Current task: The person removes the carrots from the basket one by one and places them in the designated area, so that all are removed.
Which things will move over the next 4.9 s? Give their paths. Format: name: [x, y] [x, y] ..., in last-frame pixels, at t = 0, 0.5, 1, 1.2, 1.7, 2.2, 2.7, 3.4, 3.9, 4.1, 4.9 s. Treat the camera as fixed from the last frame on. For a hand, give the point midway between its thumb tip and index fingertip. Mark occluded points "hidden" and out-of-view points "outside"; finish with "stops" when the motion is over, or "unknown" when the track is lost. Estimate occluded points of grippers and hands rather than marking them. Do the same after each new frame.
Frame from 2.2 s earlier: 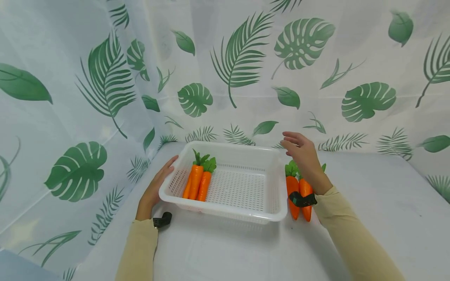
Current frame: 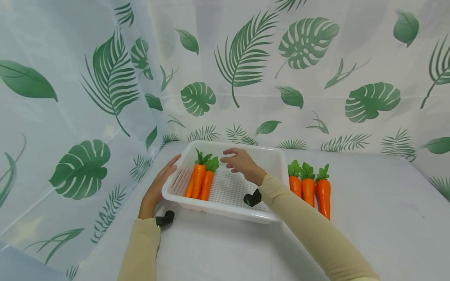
orange toy carrot with green leaves: [207, 183] [207, 183] [207, 183] [207, 183] [207, 183] [206, 185] [208, 184] [209, 180] [212, 179] [211, 178] [214, 171]
right hand: [229, 156] [222, 166] [216, 171] [215, 171] [213, 172] [210, 172] [212, 170] [213, 169] [215, 169] [216, 168] [218, 162]

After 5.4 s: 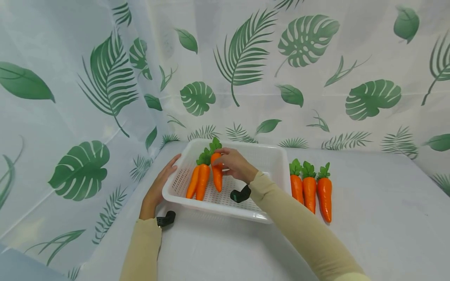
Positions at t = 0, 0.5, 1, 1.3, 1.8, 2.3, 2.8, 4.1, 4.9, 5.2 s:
orange toy carrot with green leaves: [217, 169] [223, 165] [233, 162] [237, 163] [251, 162] [264, 164] [277, 167] [321, 178] [337, 183] [339, 185]
right hand: [220, 158] [227, 154] [237, 151] [241, 150] [255, 149] [268, 150] [280, 152] [323, 161] [339, 165] [343, 168]

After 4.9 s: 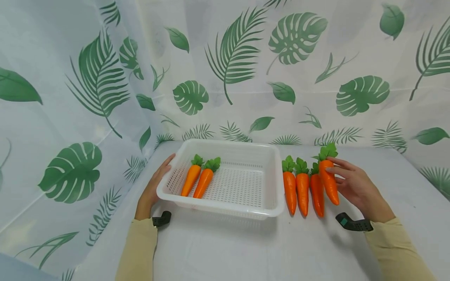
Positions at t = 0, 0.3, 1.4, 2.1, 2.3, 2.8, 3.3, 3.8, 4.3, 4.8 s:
orange toy carrot with green leaves: [328, 178] [330, 181] [332, 188] [329, 190] [329, 190] [328, 190] stops
right hand: [330, 160] [334, 163] [341, 173] [337, 176] [337, 176] [338, 175] [343, 166] [330, 146] [304, 132] [277, 129]

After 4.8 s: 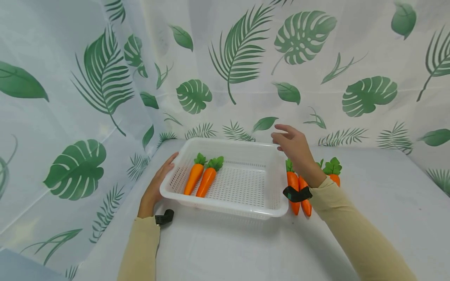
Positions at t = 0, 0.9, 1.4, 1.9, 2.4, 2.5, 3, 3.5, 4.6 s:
right hand: [281, 129] [250, 140] [240, 145] [234, 150] [227, 160] [226, 161] [222, 165] [215, 167] [208, 166]

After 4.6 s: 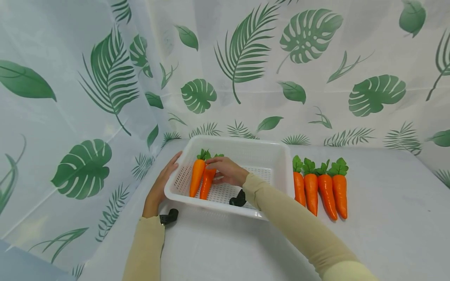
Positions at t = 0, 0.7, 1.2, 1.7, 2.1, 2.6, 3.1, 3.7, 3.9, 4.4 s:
orange toy carrot with green leaves: [207, 180] [209, 179] [210, 171] [216, 169] [219, 167] [232, 164] [238, 162] [263, 166] [268, 166] [286, 171]
right hand: [213, 166] [215, 164] [216, 157] [217, 154] [221, 153] [234, 151] [241, 148] [264, 150] [270, 150] [286, 155]

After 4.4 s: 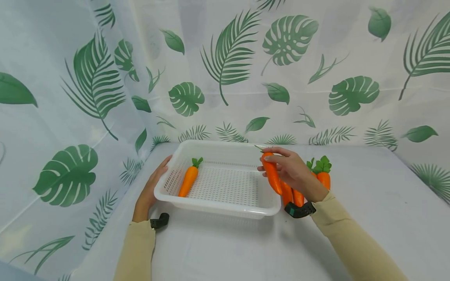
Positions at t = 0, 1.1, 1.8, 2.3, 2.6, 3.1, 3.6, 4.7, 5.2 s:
orange toy carrot with green leaves: [271, 169] [310, 176] [336, 181] [342, 188] [341, 189] stops
right hand: [271, 154] [309, 157] [335, 161] [345, 170] [347, 171] [345, 169] [344, 169] [352, 161] [345, 152]

